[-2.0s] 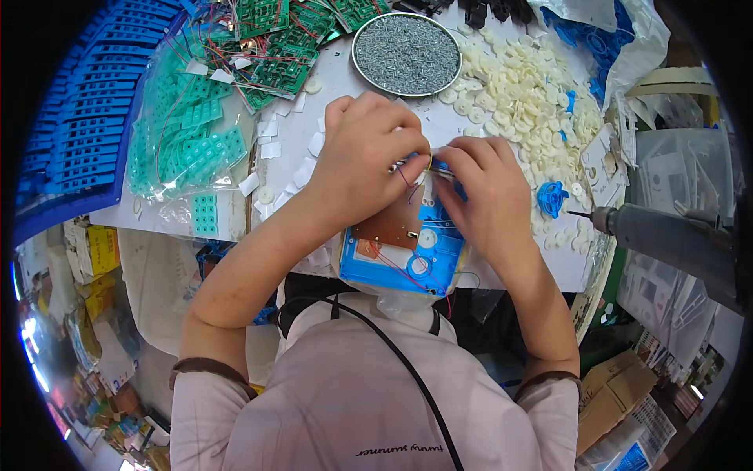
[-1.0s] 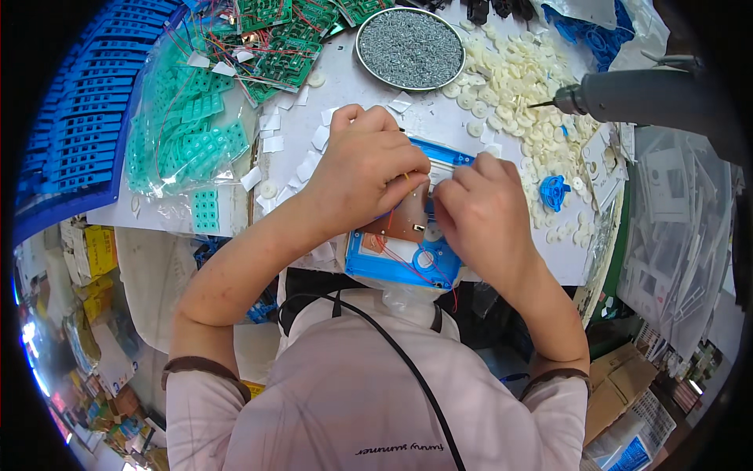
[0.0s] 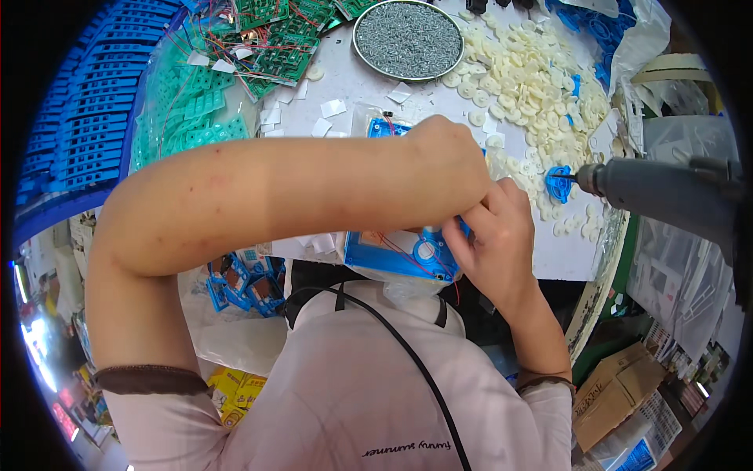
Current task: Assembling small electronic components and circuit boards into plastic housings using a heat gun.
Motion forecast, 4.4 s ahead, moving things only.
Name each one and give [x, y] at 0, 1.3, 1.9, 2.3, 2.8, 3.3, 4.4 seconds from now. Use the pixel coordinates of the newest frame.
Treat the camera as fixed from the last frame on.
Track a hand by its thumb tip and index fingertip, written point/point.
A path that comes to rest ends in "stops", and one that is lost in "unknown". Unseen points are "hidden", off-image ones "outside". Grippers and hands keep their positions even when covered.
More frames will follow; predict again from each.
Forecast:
blue housing with circuit board: [407, 238] [408, 220] [408, 217] [409, 217] [422, 213] [413, 201] [408, 208]
left hand: [427, 201]/[434, 191] [429, 170]/[432, 160] [417, 165]/[424, 160] [425, 168]/[420, 164] [403, 200]/[415, 177] [356, 190]/[357, 172] [410, 170]/[410, 159]
right hand: [453, 217]/[453, 204] [448, 214]/[443, 193] [448, 217]/[442, 196] [447, 217]/[440, 186] [445, 230]/[436, 187] [446, 219]/[440, 186] [431, 187]/[431, 148]

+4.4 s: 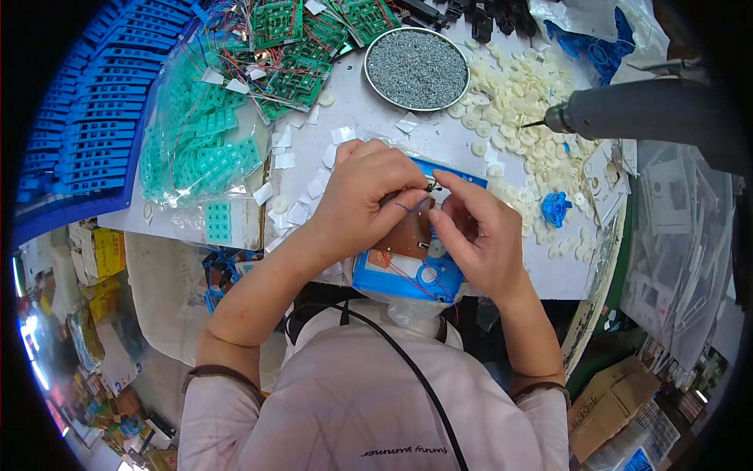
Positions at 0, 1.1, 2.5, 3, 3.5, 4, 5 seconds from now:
blue housing with circuit board: [414, 235] [429, 229] [414, 232] [413, 243] stops
black plastic mechanism: hidden hidden [466, 221] [429, 220] [436, 215] [435, 225] [438, 235]
left hand: [416, 199]/[416, 189] [407, 233]/[417, 220] [380, 184]/[382, 176] [392, 197]/[392, 188] [398, 201]/[401, 193] [414, 229]/[402, 203] [388, 243]/[396, 213]
right hand: [436, 215]/[437, 179] [526, 17]/[524, 10] [474, 251]/[489, 202] [440, 204]/[455, 186] [450, 220]/[461, 204] [443, 241]/[457, 207] [434, 244]/[433, 206]

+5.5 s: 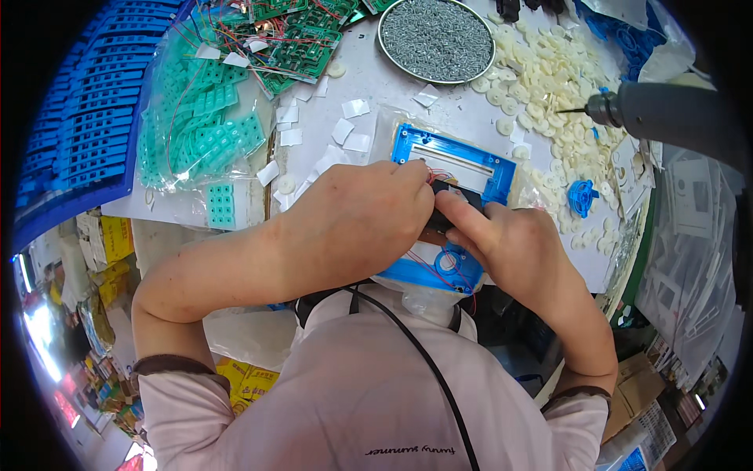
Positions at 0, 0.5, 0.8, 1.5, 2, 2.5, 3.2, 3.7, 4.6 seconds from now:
black plastic mechanism: [447, 207] [437, 212] [436, 214] [441, 214] [440, 214] [439, 211] [472, 206] [454, 209] [461, 207]
gray electric screwdriver: [668, 114] [668, 114] [668, 114] [668, 114] [668, 114] [686, 218] [649, 312] [637, 304] [588, 280]
left hand: [404, 222]/[414, 197] [422, 191]/[408, 184] [416, 196]/[404, 192] [423, 194]/[403, 189] [445, 104]/[431, 100] [452, 41]/[439, 41] [432, 232]/[444, 225] [421, 241]/[420, 202] [418, 238]/[423, 194]
right hand: [460, 236]/[444, 199] [469, 239]/[443, 205] [484, 244]/[440, 207] [482, 236]/[450, 195] [485, 236]/[482, 185] unknown

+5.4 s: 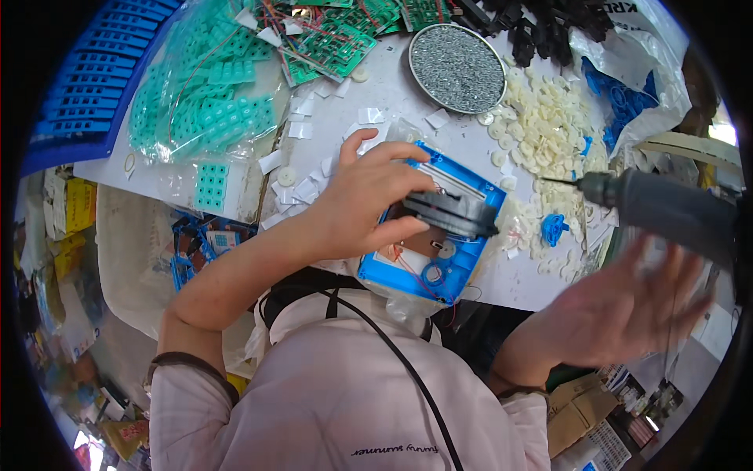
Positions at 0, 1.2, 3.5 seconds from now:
blue housing with circuit board: [431, 233] [438, 233] [460, 242]
black plastic mechanism: [449, 212] [456, 180] [471, 189]
gray electric screwdriver: [665, 207] [665, 207] [665, 292]
left hand: [419, 224]/[431, 189] [411, 223]/[446, 182] [471, 223]/[483, 216]
right hand: [608, 288]/[702, 265] [466, 205]/[476, 168] [626, 309]/[661, 247]

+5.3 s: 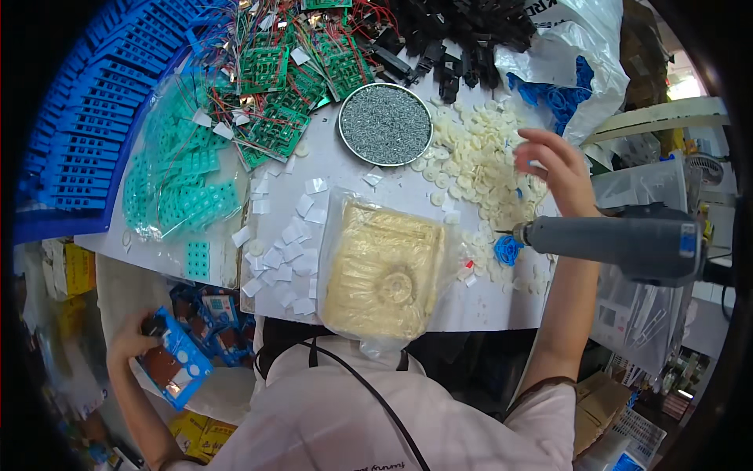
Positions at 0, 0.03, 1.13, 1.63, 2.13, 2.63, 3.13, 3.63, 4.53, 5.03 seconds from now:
small blue plastic wheel: hidden hidden hidden [530, 251] [397, 281] stops
left hand: [158, 342]/[157, 310] [158, 344]/[155, 318] [330, 346]/[340, 317] [347, 339]/[356, 322] [371, 328]/[388, 302] [371, 335]/[387, 305] [176, 68]/[174, 69] [215, 165]/[209, 159] outside unknown
right hand: [548, 158]/[526, 127] [537, 143]/[526, 123] [528, 101]/[532, 93] [541, 238]/[537, 231] [409, 279]/[416, 274] [408, 322]/[405, 299] [410, 317]/[405, 298] [411, 317]/[406, 298] [408, 322]/[407, 305] [530, 265]/[541, 247]

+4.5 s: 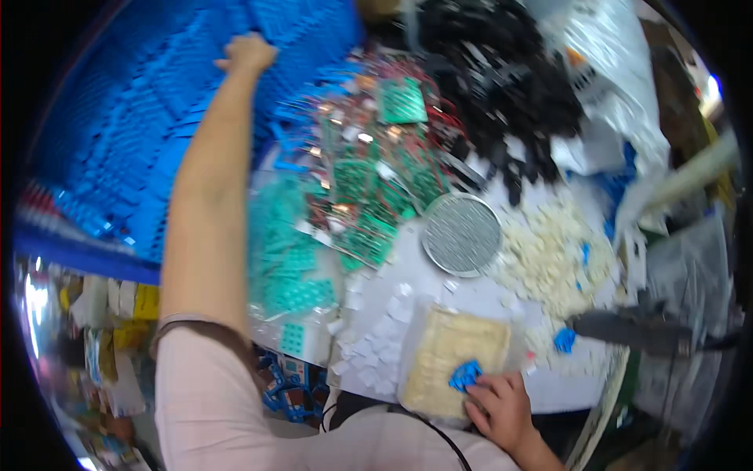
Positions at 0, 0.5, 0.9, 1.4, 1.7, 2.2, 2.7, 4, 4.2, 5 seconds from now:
blue panel with keypad holes: hidden [219, 83] [418, 327] [414, 342] [415, 337] [447, 334] [439, 347] [423, 347] [424, 348] [455, 362]
white printed faceplate: hidden hidden hidden [670, 313] [569, 421] [430, 359] [418, 372] [408, 376] [408, 372] [440, 386]
left hand: [273, 48]/[253, 39] [150, 147]/[160, 135] [371, 349]/[370, 316] [384, 333]/[390, 321] [369, 336]/[385, 322] [405, 367]/[399, 323] [386, 383]/[379, 319] [367, 380]/[365, 340] [359, 361]/[363, 333] [395, 341]/[407, 341]
right hand: [472, 404]/[472, 390] [585, 348]/[596, 330] [613, 311]/[619, 301] [673, 316]/[670, 305] [592, 404]/[586, 380] [466, 379]/[490, 320] [456, 398]/[480, 332] [449, 395]/[452, 342] [448, 394]/[450, 343] [473, 406]/[483, 356]

